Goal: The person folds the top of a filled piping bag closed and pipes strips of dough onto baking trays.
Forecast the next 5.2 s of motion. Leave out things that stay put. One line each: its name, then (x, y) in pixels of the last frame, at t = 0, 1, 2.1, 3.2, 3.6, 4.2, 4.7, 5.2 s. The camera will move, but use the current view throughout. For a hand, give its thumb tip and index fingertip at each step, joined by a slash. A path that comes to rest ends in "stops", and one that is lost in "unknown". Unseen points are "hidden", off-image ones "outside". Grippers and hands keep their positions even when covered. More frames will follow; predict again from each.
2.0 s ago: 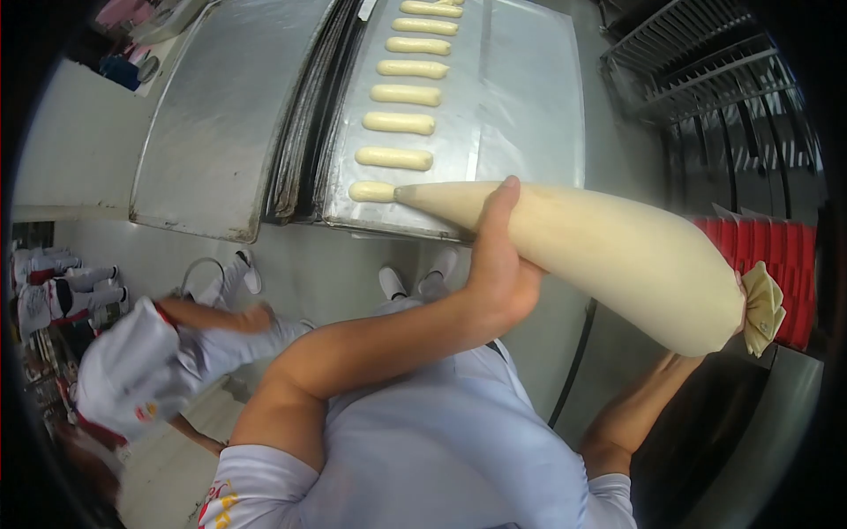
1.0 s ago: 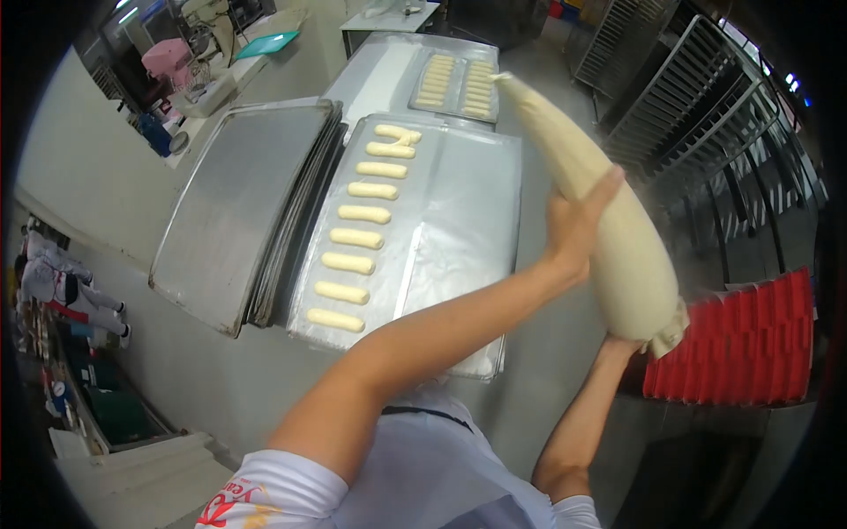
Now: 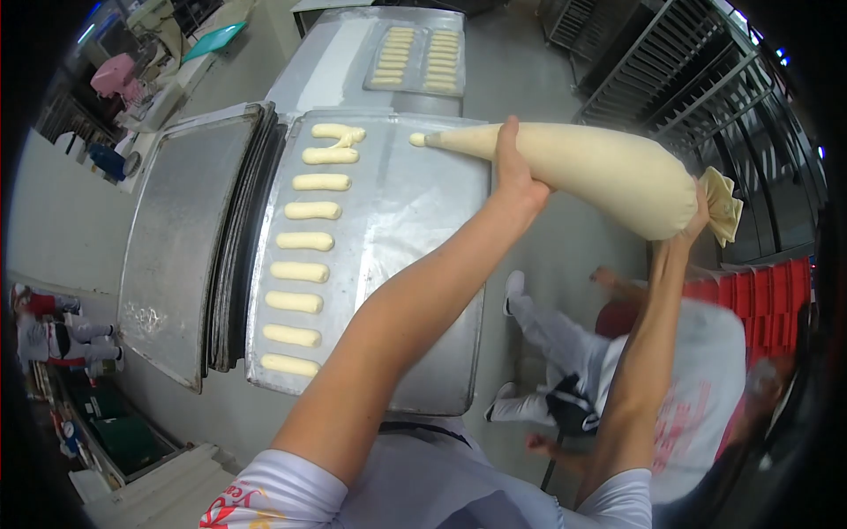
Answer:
cream cloth piping bag: (596, 169) (601, 191) (601, 217) (603, 251) (626, 260) (599, 293) (597, 288) (622, 305)
left hand: (509, 118)/(536, 126) (509, 140)/(536, 143) (502, 171)/(533, 171) (507, 209)/(542, 205) (550, 220)/(575, 219) (518, 249)/(545, 241) (509, 249)/(540, 242) (555, 269)/(577, 263)
right hand: (694, 183)/(683, 173) (705, 205)/(691, 192) (704, 223)/(692, 212) (709, 250)/(700, 234) (714, 271)/(713, 257) (700, 312)/(691, 296) (702, 292)/(691, 283) (715, 327)/(707, 306)

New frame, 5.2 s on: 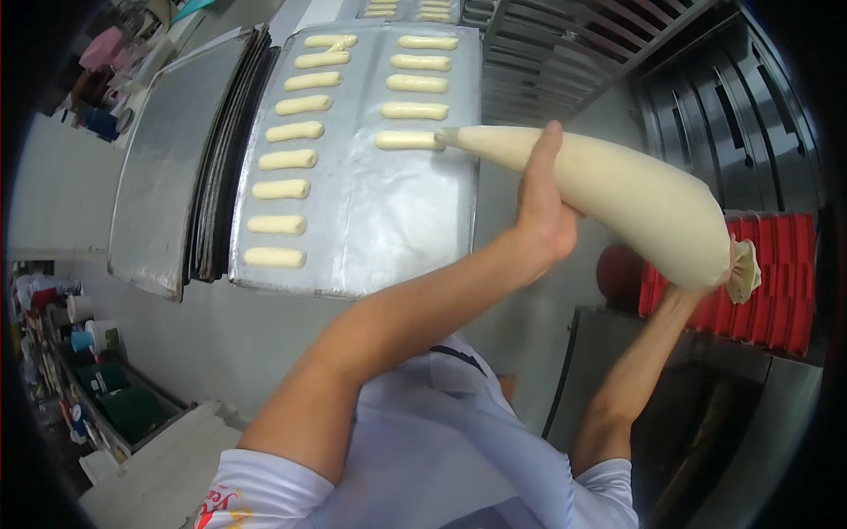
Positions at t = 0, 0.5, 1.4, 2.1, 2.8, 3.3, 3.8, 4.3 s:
cream cloth piping bag: (625, 193) (596, 205) (596, 242) (605, 279) (620, 295) (588, 311) (604, 323) (613, 331)
left hand: (547, 129)/(572, 137) (497, 149)/(532, 153) (491, 191)/(527, 189) (504, 236)/(551, 230) (537, 249)/(571, 249) (485, 271)/(526, 268) (518, 279)/(555, 279) (606, 370)/(619, 335)
right hand: (724, 239)/(714, 215) (712, 225)/(700, 213) (712, 253)/(706, 235) (707, 295)/(713, 287) (711, 311)/(720, 302) (693, 317)/(701, 310) (702, 333)/(713, 325) (670, 354)/(672, 342)

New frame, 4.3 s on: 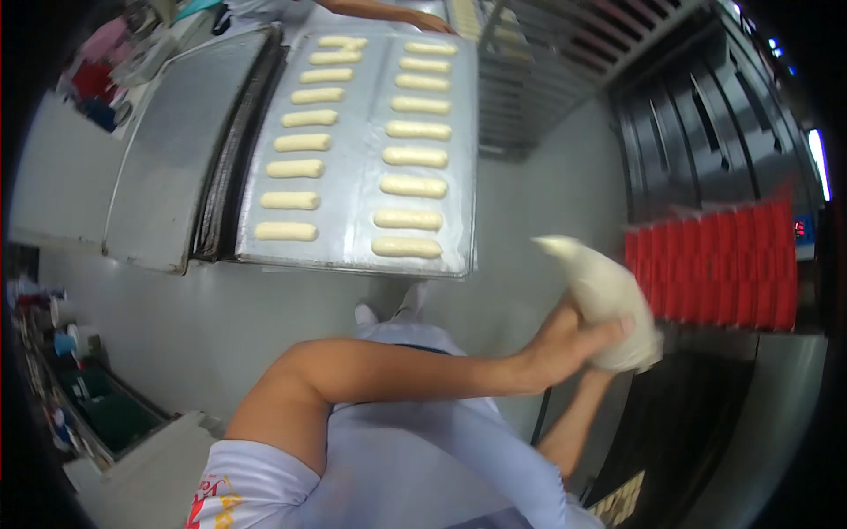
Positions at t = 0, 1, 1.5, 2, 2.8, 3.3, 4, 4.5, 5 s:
cream cloth piping bag: (606, 298) (576, 323) (582, 297) (576, 313) (582, 306) (575, 321) (640, 153) (625, 140) (581, 85)
lined metal baking tray with dough strips: (360, 143) (360, 143) (362, 136) (357, 128) (350, 104) outside stops
left hand: (611, 306)/(615, 286) (325, 290)/(317, 267) (285, 282)/(289, 268) (269, 310)/(266, 277) (251, 277)/(250, 255) (227, 244)/(234, 198) (632, 150)/(620, 79) unknown
right hand: (660, 324)/(661, 314) (529, 309)/(519, 299) (540, 306)/(529, 296) (550, 317)/(541, 305) (545, 318)/(537, 305) (530, 329)/(524, 312) (615, 220)/(613, 196) (595, 184)/(589, 164) (569, 152)/(574, 141)

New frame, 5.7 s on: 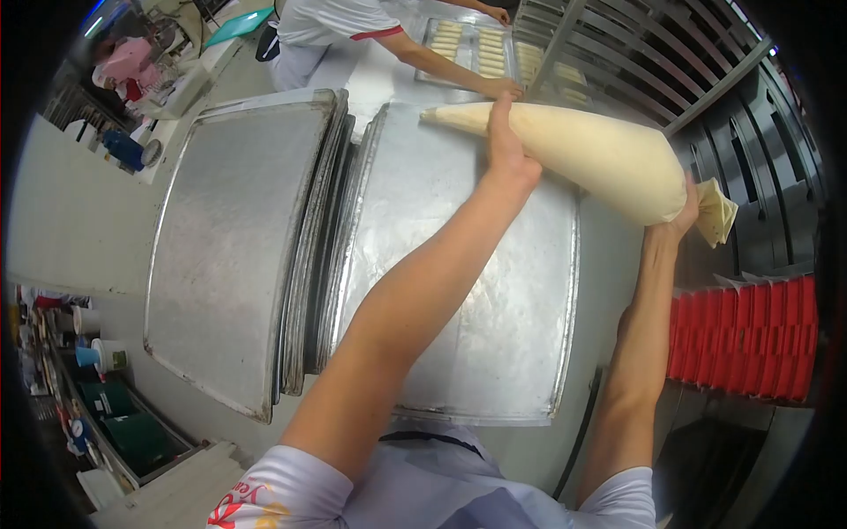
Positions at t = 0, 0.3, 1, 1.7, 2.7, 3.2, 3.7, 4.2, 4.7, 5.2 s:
cream cloth piping bag: (589, 153) (583, 151) (612, 160) (585, 163) (587, 184) (622, 205) (589, 216) (624, 231) (607, 245) (581, 252)
left hand: (502, 93)/(522, 92) (492, 96)/(513, 94) (530, 106)/(549, 106) (495, 117)/(515, 106) (512, 159)/(517, 137) (535, 152)/(558, 153) (517, 198)/(520, 170) (532, 185)/(553, 181) (585, 224)/(572, 188) (483, 220)/(504, 196)
right hand: (687, 176)/(675, 161) (686, 167)/(673, 154) (703, 181)/(694, 168) (690, 172)/(678, 160) (689, 190)/(676, 179) (711, 226)/(703, 212) (700, 218)/(689, 203) (713, 245)/(705, 233) (688, 283)/(677, 260) (696, 258)/(681, 241)

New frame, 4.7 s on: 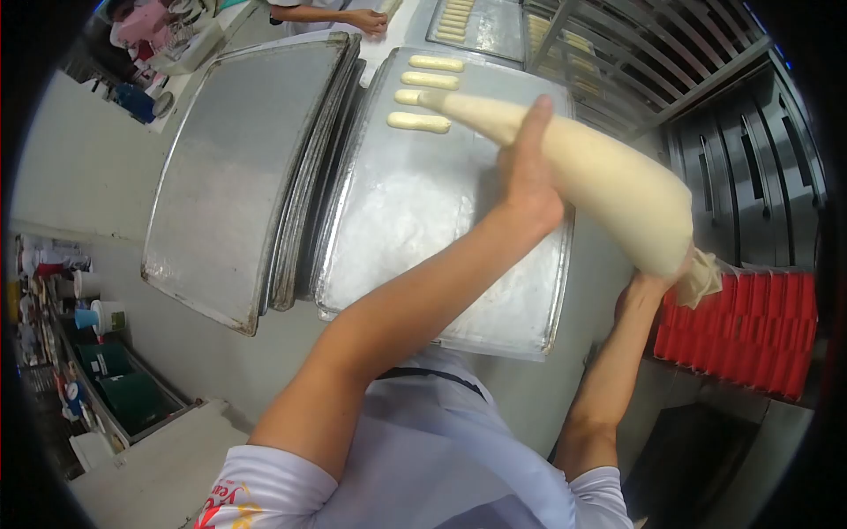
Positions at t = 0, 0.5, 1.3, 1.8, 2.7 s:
cream cloth piping bag: (602, 179) (576, 181) (619, 201) (578, 208) (578, 241)
left hand: (575, 139)/(565, 114) (479, 137)/(501, 122) unknown
right hand: (686, 234)/(674, 211) (693, 205)/(677, 186) (716, 237)/(704, 217) (695, 224)/(681, 206) (684, 251)/(675, 233)

